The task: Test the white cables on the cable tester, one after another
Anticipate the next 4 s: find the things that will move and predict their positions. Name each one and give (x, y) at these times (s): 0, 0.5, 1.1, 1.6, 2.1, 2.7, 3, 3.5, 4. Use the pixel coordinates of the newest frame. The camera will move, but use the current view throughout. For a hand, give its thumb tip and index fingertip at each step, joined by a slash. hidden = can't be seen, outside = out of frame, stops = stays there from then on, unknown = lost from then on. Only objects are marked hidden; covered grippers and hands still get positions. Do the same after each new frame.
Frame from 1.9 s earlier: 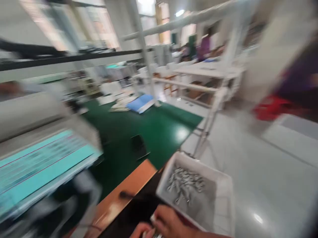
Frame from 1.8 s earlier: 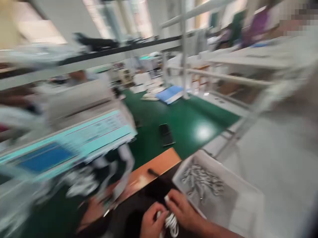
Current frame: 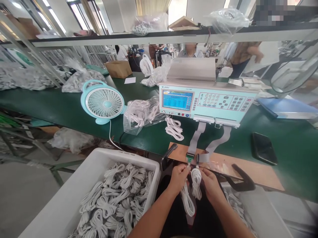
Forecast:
coiled white cable: (187, 199) (191, 201) (193, 202) (188, 192) (194, 204) (198, 199) (195, 204) (192, 200) (196, 183)
left hand: (191, 167)/(191, 175) (192, 166)/(191, 175) (192, 166)/(190, 174) (193, 164)/(189, 172) (196, 166)/(193, 175) (199, 178)/(199, 184) (201, 190)/(199, 192) (196, 186)/(192, 186) (195, 173)/(191, 170)
right hand: (197, 169)/(195, 171) (196, 169)/(194, 169) (196, 170)/(194, 170) (197, 171)/(196, 171) (199, 174)/(199, 178) (205, 204)/(200, 205) (200, 203)/(195, 201) (199, 192)/(197, 197) (198, 171)/(197, 176)

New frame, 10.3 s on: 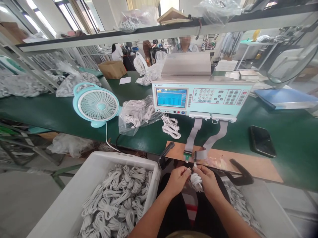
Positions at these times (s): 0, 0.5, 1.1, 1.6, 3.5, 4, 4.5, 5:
coiled white cable: hidden hidden hidden hidden (200, 205) (193, 188) (196, 180) (195, 179)
coiled white cable: hidden hidden hidden hidden (189, 210) (177, 200) (182, 199) (177, 192)
left hand: (190, 170)/(189, 176) (187, 164)/(189, 172) (138, 168)/(142, 167) (141, 176)/(144, 171) (188, 188)/(186, 180) (193, 179)/(191, 181) (188, 179)/(191, 173) (188, 166)/(188, 176)

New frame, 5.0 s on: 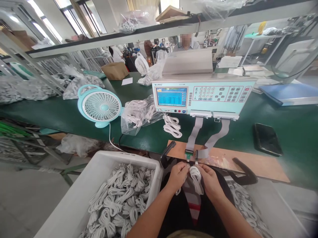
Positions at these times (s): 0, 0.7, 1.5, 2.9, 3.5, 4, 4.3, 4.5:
coiled white cable: (196, 178) (196, 177) (195, 178) (217, 195) hidden hidden hidden hidden
coiled white cable: (178, 190) (184, 189) hidden hidden (201, 198) (198, 185) (197, 178) (197, 179)
left hand: (189, 166)/(189, 175) (189, 164)/(191, 172) (191, 159)/(190, 169) (211, 211)/(211, 197) (195, 188)/(198, 189) (195, 173)/(195, 178) (193, 167)/(192, 172) (191, 166)/(192, 171)
right hand: (196, 165)/(195, 169) (196, 166)/(193, 165) (195, 166)/(194, 166) (216, 193)/(210, 194) (207, 192)/(204, 181) (199, 174)/(199, 179) (197, 166)/(196, 171) (196, 165)/(195, 170)

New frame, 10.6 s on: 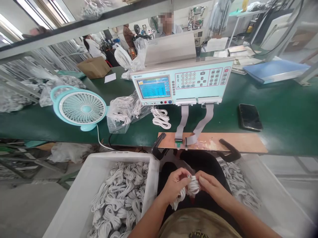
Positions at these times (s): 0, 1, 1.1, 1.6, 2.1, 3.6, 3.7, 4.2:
coiled white cable: (193, 185) (188, 168) (189, 167) (188, 165) (184, 164) (187, 169) (189, 170) (201, 180)
coiled white cable: (179, 198) (174, 182) (174, 182) (174, 178) (176, 174) (179, 183) (179, 183) hidden
left hand: (192, 179)/(191, 179) (184, 163)/(185, 162) (184, 163)/(186, 162) (182, 156)/(183, 160) (179, 152)/(179, 160) unknown
right hand: (197, 178)/(196, 184) (186, 156)/(186, 161) (184, 154)/(186, 160) (184, 153)/(187, 159) (183, 152)/(186, 156) (185, 155)/(186, 160) (188, 156)/(189, 161) (202, 185)/(199, 173)

